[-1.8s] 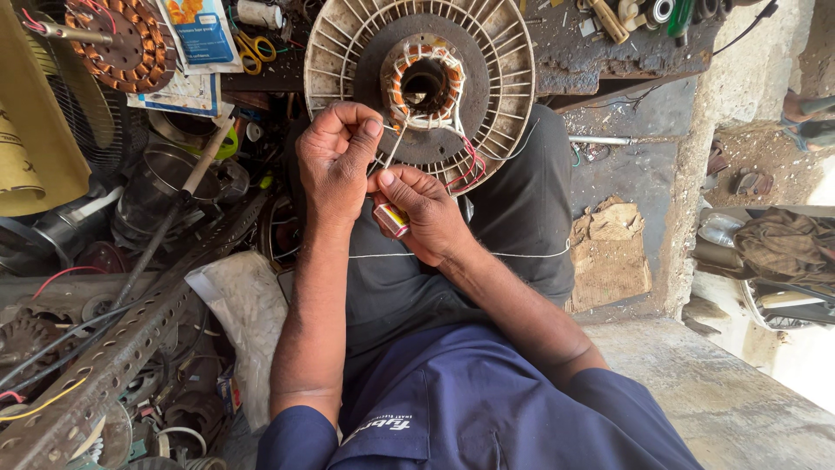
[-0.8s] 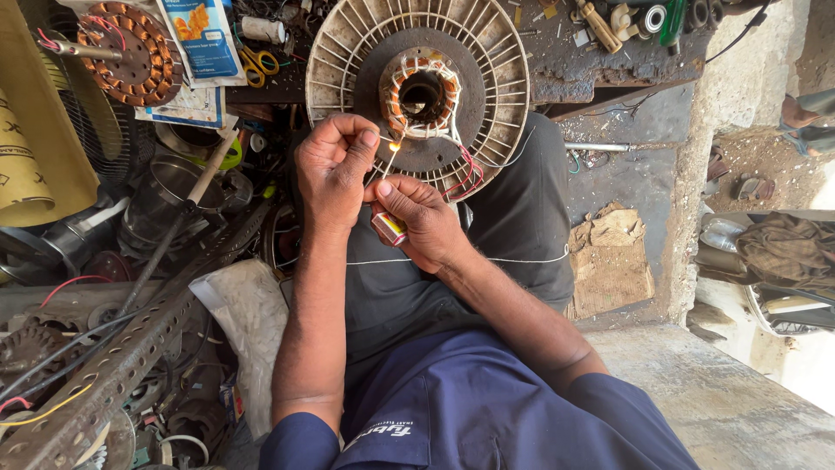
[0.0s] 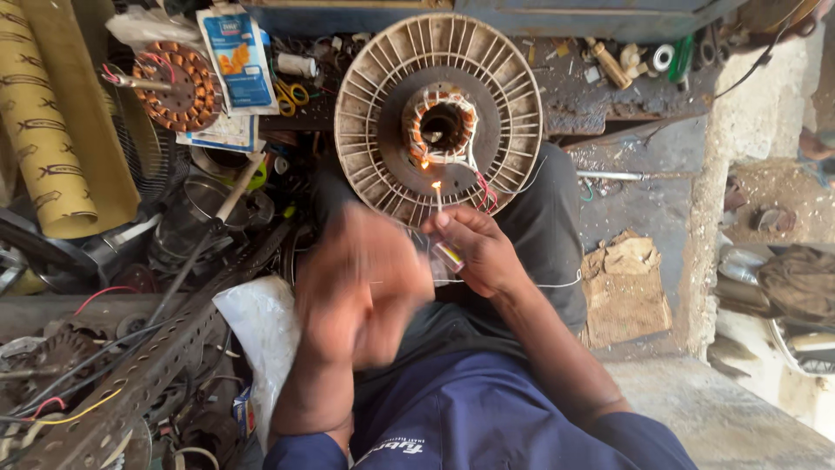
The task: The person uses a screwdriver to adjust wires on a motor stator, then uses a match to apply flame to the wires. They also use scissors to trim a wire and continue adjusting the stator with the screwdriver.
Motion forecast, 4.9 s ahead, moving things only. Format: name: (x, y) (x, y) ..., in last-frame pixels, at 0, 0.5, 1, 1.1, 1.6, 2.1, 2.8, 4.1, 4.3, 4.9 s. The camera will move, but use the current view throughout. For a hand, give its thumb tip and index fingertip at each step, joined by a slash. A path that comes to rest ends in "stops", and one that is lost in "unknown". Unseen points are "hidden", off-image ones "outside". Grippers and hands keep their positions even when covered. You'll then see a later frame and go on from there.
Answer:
motor stator with white binding and red leads: (441, 125) (441, 125) (441, 125) (441, 125) (441, 125) (441, 125) (441, 125) (441, 125) (420, 130) (419, 138)
red and yellow matchbox: (447, 256) (481, 280) (532, 303) (554, 293) hidden hidden (523, 292) (557, 98) stops
matchstick: (388, 167) (383, 170) (399, 193) (388, 193) (301, 193) hidden hidden hidden hidden hidden
short piece of white binding thread: (440, 204) (473, 223) (522, 247) (549, 233) hidden hidden hidden hidden hidden hidden
left hand: (424, 263)/(410, 256) (369, 172)/(368, 168) (392, 188)/(392, 179) (384, 180)/(383, 171) (295, 187)/(288, 188) outside (512, 258)/(515, 250) (416, 168)/(419, 152) (412, 178)/(392, 110) (404, 138)/(402, 110)
right hand: (442, 218)/(430, 228) (474, 244)/(460, 251) (521, 277)/(510, 274) (552, 261)/(539, 260) (722, 225)/(718, 236) (640, 233)/(635, 230) (513, 264)/(510, 252) (498, 141)/(512, 105) (441, 128)/(455, 88) (485, 122)/(475, 87)

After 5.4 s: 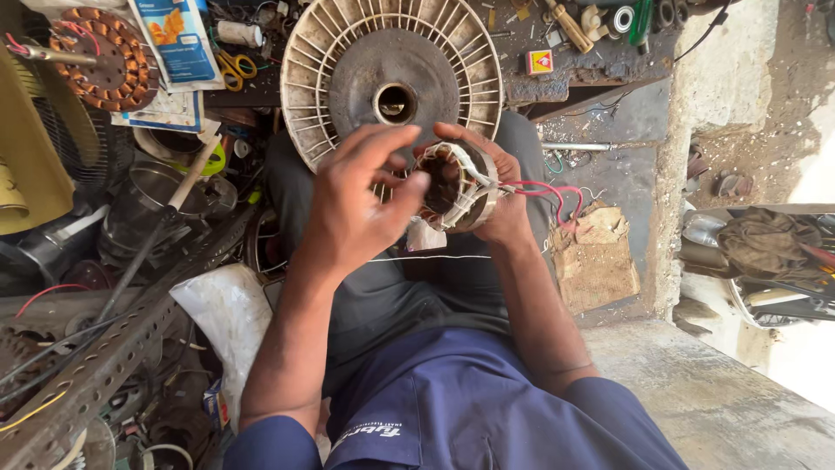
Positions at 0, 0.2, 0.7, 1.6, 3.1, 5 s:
motor stator with white binding and red leads: (455, 184) (446, 192) (458, 190) (456, 194) (479, 209) (551, 216)
left hand: (413, 175)/(412, 134) (415, 174)/(422, 146) (422, 174)/(427, 145) (424, 182)/(429, 160) (433, 185)/(432, 166) (494, 240)/(517, 147)
right hand: (454, 177)/(448, 130) (446, 184)/(441, 139) (455, 175)/(440, 137) (444, 201)/(438, 154) (472, 202)/(461, 163) outside

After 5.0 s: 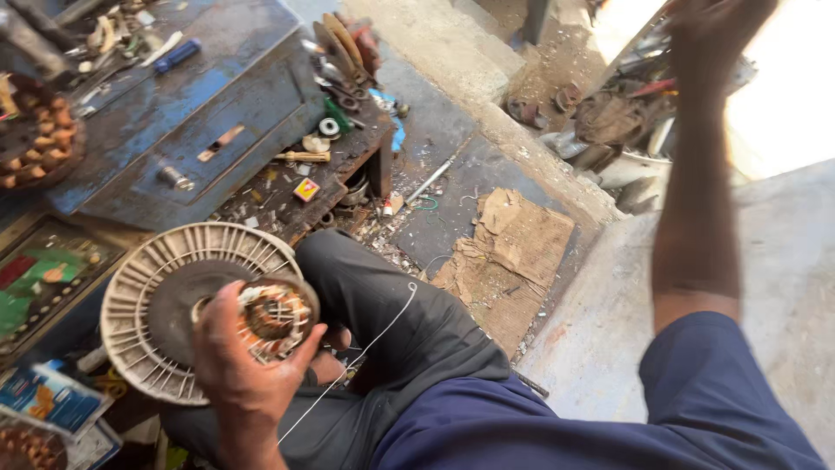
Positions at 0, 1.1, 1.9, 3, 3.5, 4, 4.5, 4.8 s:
motor stator with white binding and red leads: (273, 319) (396, 306) (366, 317) (190, 302) (199, 311) (167, 327) (185, 309) (172, 308)
left hand: (318, 328)/(230, 289) (336, 336)/(336, 321) (383, 355)/(336, 287) (221, 292)/(75, 320) (159, 346)/(124, 337) (153, 375)/(85, 381) (217, 331)/(218, 324) (210, 331)/(211, 320)
right hand: outside (411, 280)/(371, 277) (354, 282)/(326, 280) (278, 325)/(258, 304) (186, 310)/(178, 285) (162, 325)/(148, 296) (266, 327)/(267, 319) (312, 299)/(315, 291)

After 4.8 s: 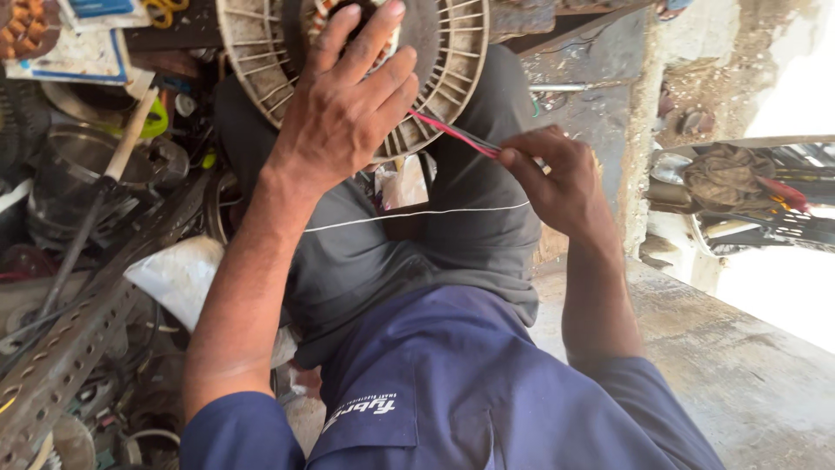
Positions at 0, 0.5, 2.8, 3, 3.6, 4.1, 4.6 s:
large dark metal scissors: hidden hidden hidden (658, 38) (588, 181) (496, 170) (496, 163)
left hand: (395, 91)/(398, 80) (470, 141)/(488, 113) (252, 97)/(224, 74) (261, 94)/(238, 72) (490, 120)/(480, 110) (501, 140)/(506, 130) (492, 138)/(488, 135)
right hand: (495, 154)/(496, 148) (522, 148)/(517, 146) unknown

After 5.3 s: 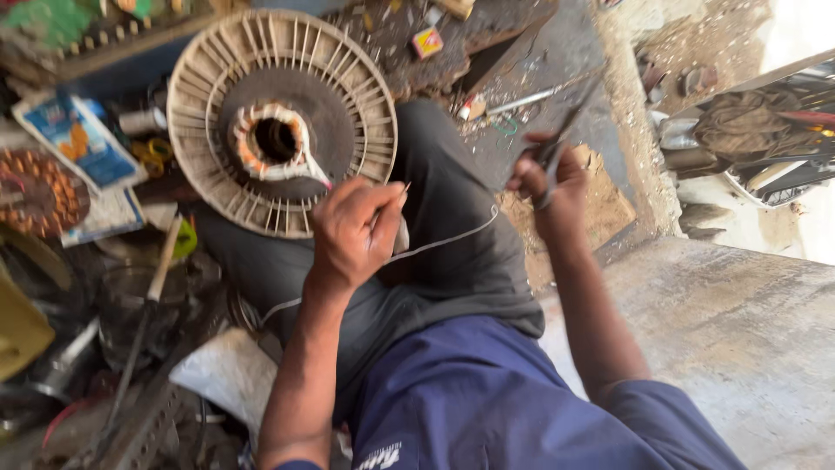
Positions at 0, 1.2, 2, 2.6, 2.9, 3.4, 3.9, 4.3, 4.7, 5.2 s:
large dark metal scissors: (558, 141) (479, 187) (414, 219) (412, 203) (500, 147) (480, 161) (437, 232) (424, 234) stops
left hand: (402, 190)/(397, 183) (384, 211)/(391, 196) (387, 192)/(383, 189) (382, 184)/(382, 183) (382, 196)/(375, 186) (386, 234)/(387, 213) (386, 219)/(380, 210) (385, 230)/(377, 214) (394, 222)/(387, 210) (397, 223)/(394, 220)
right hand: (519, 163)/(525, 140) (432, 227)/(448, 174) (399, 263)/(402, 188) (400, 248)/(407, 201) (471, 169)/(472, 151) (445, 197)/(456, 169) (427, 285)/(426, 216) (416, 285)/(412, 228) (415, 290)/(408, 229) (410, 293)/(412, 219)

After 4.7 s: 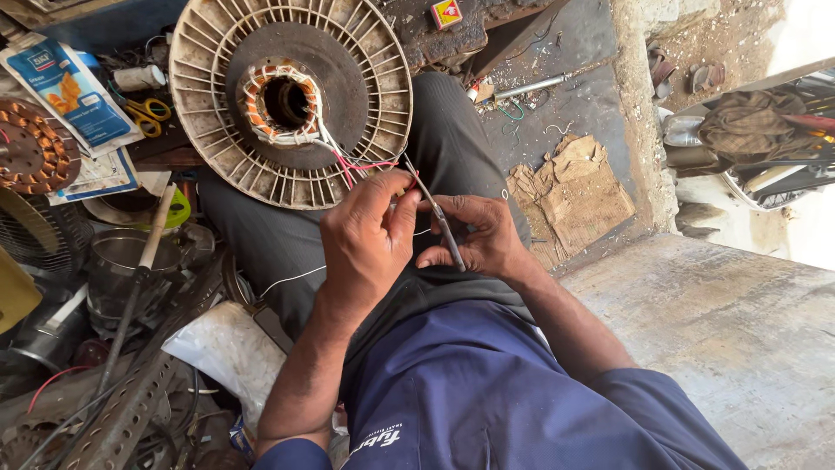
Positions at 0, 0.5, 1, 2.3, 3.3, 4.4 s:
large dark metal scissors: (437, 214) (436, 210) (557, 131) (472, 173) (429, 204) (522, 156)
left hand: (413, 191)/(407, 177) (415, 192)/(413, 189) (405, 201)/(404, 190) (395, 190)/(397, 173) (406, 177)/(404, 171) (347, 206)/(336, 195)
right hand: (425, 266)/(423, 204) (420, 268)/(428, 193) (513, 156)/(521, 133) (436, 219)/(448, 178) (414, 256)/(423, 187) (464, 197)/(494, 140)

